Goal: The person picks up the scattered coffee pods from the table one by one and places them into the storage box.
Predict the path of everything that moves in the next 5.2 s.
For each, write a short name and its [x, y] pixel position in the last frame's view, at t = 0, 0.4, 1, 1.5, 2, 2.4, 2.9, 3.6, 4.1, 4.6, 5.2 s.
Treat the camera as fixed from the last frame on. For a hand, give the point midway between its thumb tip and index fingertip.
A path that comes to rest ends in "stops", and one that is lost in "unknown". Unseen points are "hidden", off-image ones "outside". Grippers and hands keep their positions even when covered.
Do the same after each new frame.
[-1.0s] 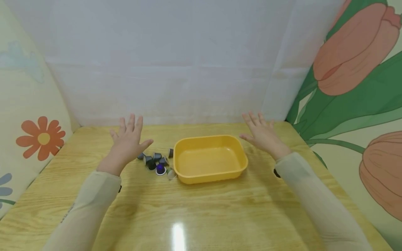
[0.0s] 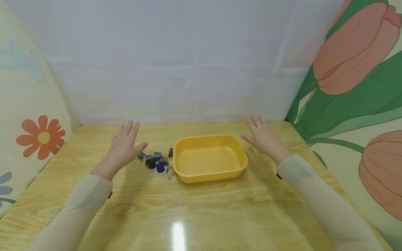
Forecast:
left hand: [136, 132] [132, 135] [129, 139] [128, 144] [127, 149] [129, 150] [130, 151] [137, 151] [137, 152] [134, 148] [132, 146]
right hand: [236, 125] [238, 127] [239, 133] [238, 142] [236, 148] stops

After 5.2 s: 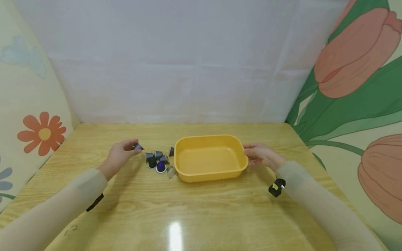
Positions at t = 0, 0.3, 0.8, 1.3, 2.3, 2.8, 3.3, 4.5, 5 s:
gray coffee pod: [139, 147] [142, 149] [148, 151] [155, 151] [169, 149] [177, 151] [184, 150] [199, 147] [203, 147]
left hand: [133, 145] [137, 147] [143, 147] [149, 148] [164, 147] [172, 148] [178, 147] [193, 145] [197, 144]

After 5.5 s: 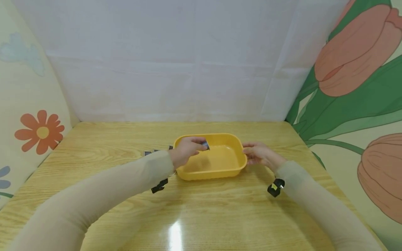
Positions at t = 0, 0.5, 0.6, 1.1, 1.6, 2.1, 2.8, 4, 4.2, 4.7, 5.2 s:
gray coffee pod: [205, 146] [209, 148] [209, 148] [208, 150] [207, 169] stops
left hand: [199, 143] [203, 146] [203, 146] [202, 148] [200, 149] [192, 142] [180, 138] [156, 137] [152, 139] [146, 140] [142, 143]

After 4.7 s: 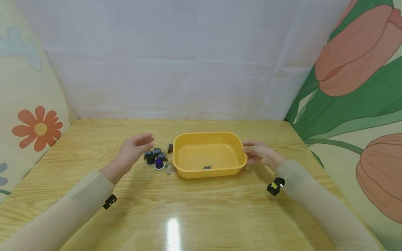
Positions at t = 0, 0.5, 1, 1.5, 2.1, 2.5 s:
left hand: [146, 138] [142, 141] [139, 145] [138, 148] [140, 152] [142, 153]

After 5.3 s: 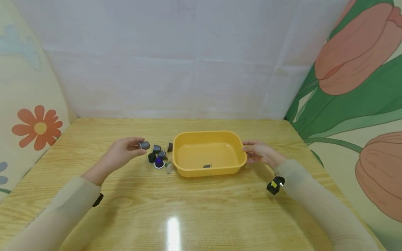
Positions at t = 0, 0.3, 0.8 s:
gray coffee pod: [144, 145] [149, 145] [156, 146]
left hand: [140, 145] [143, 145] [151, 146]

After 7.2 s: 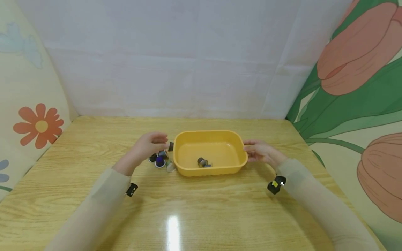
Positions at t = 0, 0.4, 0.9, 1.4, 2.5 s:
left hand: [161, 141] [153, 143] [148, 146] [145, 148] [149, 153]

